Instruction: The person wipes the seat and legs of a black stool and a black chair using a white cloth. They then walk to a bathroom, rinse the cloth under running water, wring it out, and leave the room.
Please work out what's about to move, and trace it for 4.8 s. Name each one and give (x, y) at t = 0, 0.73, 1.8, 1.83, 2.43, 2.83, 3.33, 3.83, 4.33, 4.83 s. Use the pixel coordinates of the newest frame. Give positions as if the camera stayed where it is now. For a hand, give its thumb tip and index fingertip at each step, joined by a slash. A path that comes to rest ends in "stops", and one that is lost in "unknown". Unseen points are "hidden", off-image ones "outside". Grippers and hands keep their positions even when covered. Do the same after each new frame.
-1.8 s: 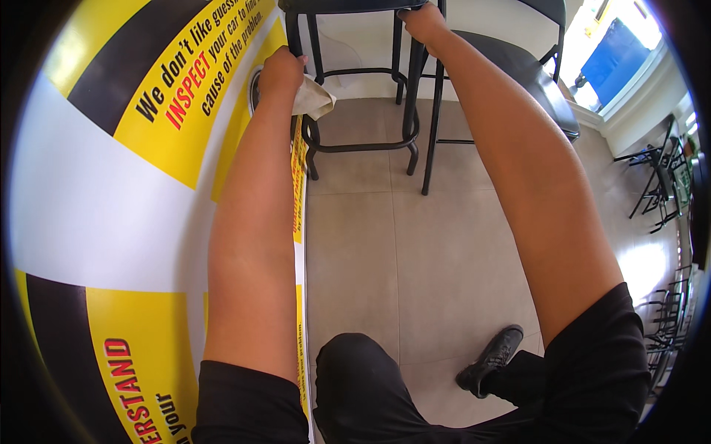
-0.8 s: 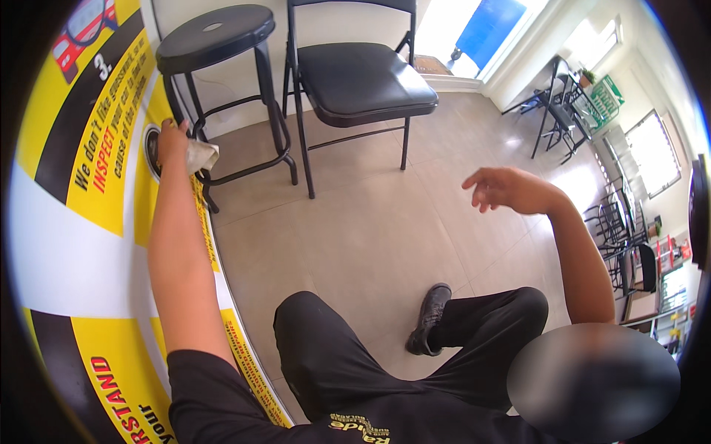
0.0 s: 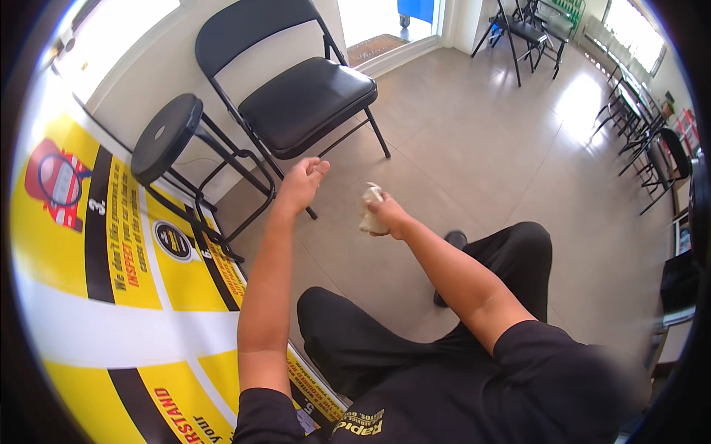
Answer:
white cloth: (372, 211) (362, 117) hidden hidden (291, 177) (370, 121) (278, 171) (286, 168) (277, 167) (314, 194)
left hand: (327, 164)/(318, 162) (350, 125)/(359, 119) (274, 175)/(274, 181) (275, 175)/(276, 181) (276, 172)/(276, 178) (276, 171)/(278, 179) (275, 181)/(275, 181) (280, 188)/(286, 190) (272, 180)/(271, 175) (283, 183)/(279, 188)
right hand: (363, 205)/(370, 196) (362, 124)/(360, 117) (360, 126)/(363, 124) (360, 126)/(363, 124) (302, 189)/(299, 179) (372, 137)/(366, 125) (267, 158)/(270, 156) (280, 179)/(289, 173) (280, 183)/(282, 177) (310, 203)/(314, 198)

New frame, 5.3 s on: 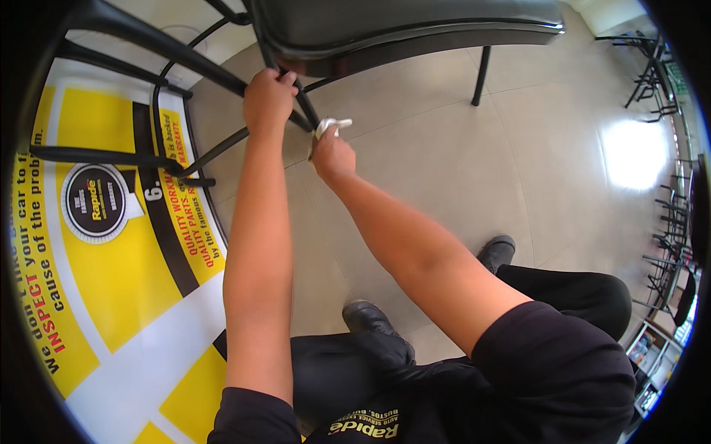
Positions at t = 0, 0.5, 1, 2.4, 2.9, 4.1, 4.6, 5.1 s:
white cloth: (325, 130) (500, 44) (474, 52) (485, 141) (584, 348) hidden (685, 278) hidden
left hand: (292, 75)/(283, 81) (384, 85)/(377, 81) (434, 68)/(440, 39) (433, 189)/(436, 168) (583, 301)/(567, 321) outside/(261, 443) outside/(290, 427) unknown
right hand: (318, 140)/(331, 134) (481, 32)/(490, 25) (473, 58)/(476, 60) (491, 151)/(486, 145) (610, 371)/(584, 347) unknown

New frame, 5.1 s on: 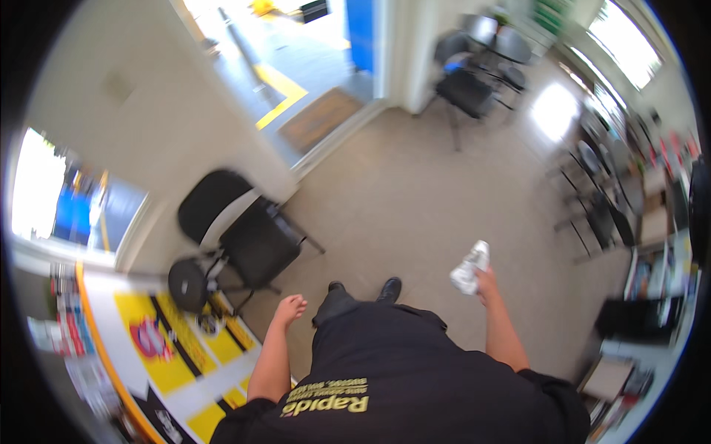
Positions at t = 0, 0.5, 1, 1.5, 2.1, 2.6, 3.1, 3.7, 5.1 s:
white cloth: (469, 270) (461, 282) (445, 255) (497, 337) (520, 399) (513, 428) outside outside outside
left hand: (300, 298)/(303, 298) (366, 250)/(367, 250) (450, 235)/(456, 247) (499, 336)/(507, 328) (511, 386)/(525, 381) (521, 419)/(521, 416) outside outside outside
right hand: (475, 270)/(475, 262) (463, 281)/(464, 275) (448, 258)/(454, 249) (498, 346)/(499, 333) (518, 404)/(517, 400) (514, 440)/(514, 442) outside outside unknown

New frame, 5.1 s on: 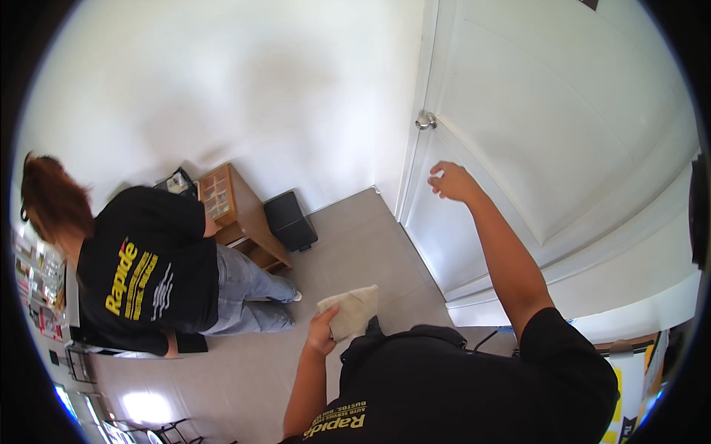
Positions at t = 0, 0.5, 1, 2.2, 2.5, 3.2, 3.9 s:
white cloth: (350, 311) (352, 260) (368, 216) (371, 176) (399, 172) (440, 152) (454, 137)
white door: (533, 155) (509, 172) (498, 154) (537, 157) (556, 168) (566, 201) (572, 176)
left hand: (337, 307)/(343, 303) (338, 253)/(343, 254) (360, 208)/(364, 213) (362, 168)/(365, 173) (392, 161)/(392, 167) (436, 141)/(436, 148) (451, 130)/(449, 135)
right hand: (432, 181)/(434, 174) (425, 136)/(428, 121) (429, 146)/(432, 135) (477, 125)/(486, 121) (501, 130)/(509, 129) (546, 152)/(555, 156) (554, 146)/(558, 148)

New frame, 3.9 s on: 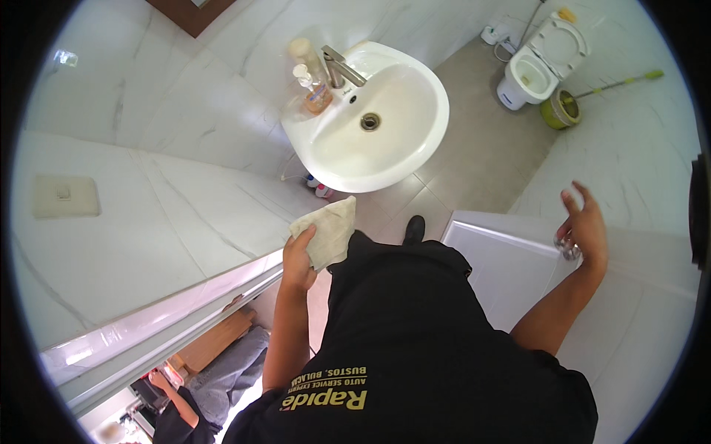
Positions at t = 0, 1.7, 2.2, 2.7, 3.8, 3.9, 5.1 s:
white cloth: (327, 232) (388, 124) (381, 118) (376, 106) (381, 110) stops
left hand: (312, 230)/(319, 222) (367, 112)/(378, 116) (363, 114)/(363, 121) (361, 107)/(366, 109) (373, 103)/(372, 107) (375, 101)/(374, 106) (362, 112)/(369, 116)
right hand: (561, 201)/(568, 187) (392, 114)/(390, 124) (381, 97)/(381, 106) (374, 110)/(374, 89) (384, 114)/(381, 106) (383, 113)/(380, 104) (374, 85)/(370, 89)

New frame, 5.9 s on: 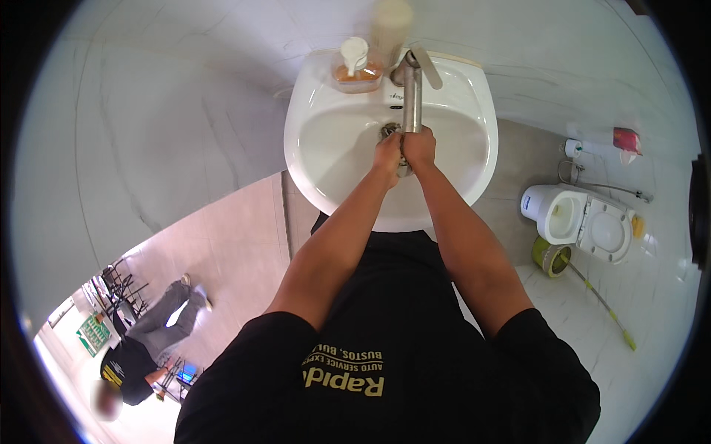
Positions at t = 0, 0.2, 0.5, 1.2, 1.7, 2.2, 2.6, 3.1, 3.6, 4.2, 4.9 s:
white cloth: (402, 162) (404, 150) (392, 147) (387, 140) (395, 146) (403, 146) (396, 143) (402, 152) (410, 152) (403, 148) (418, 134)
left hand: (395, 131)/(407, 137) (395, 121)/(403, 126) (382, 116)/(387, 116) (377, 125)/(389, 123) (379, 121)/(382, 126) (395, 154)/(387, 143) (383, 125)/(391, 127) (397, 125)/(407, 128) (417, 136)/(414, 129) (385, 130)/(383, 124) (393, 138)/(391, 119)
right hand: (410, 121)/(406, 135) (418, 120)/(408, 126) (405, 134)/(402, 131) (386, 133)/(384, 137) (406, 120)/(395, 125) (412, 123)/(414, 130) (412, 122)/(404, 124) (413, 120)/(412, 131) (425, 127)/(414, 133) (425, 127)/(425, 139) (453, 134)/(444, 139)

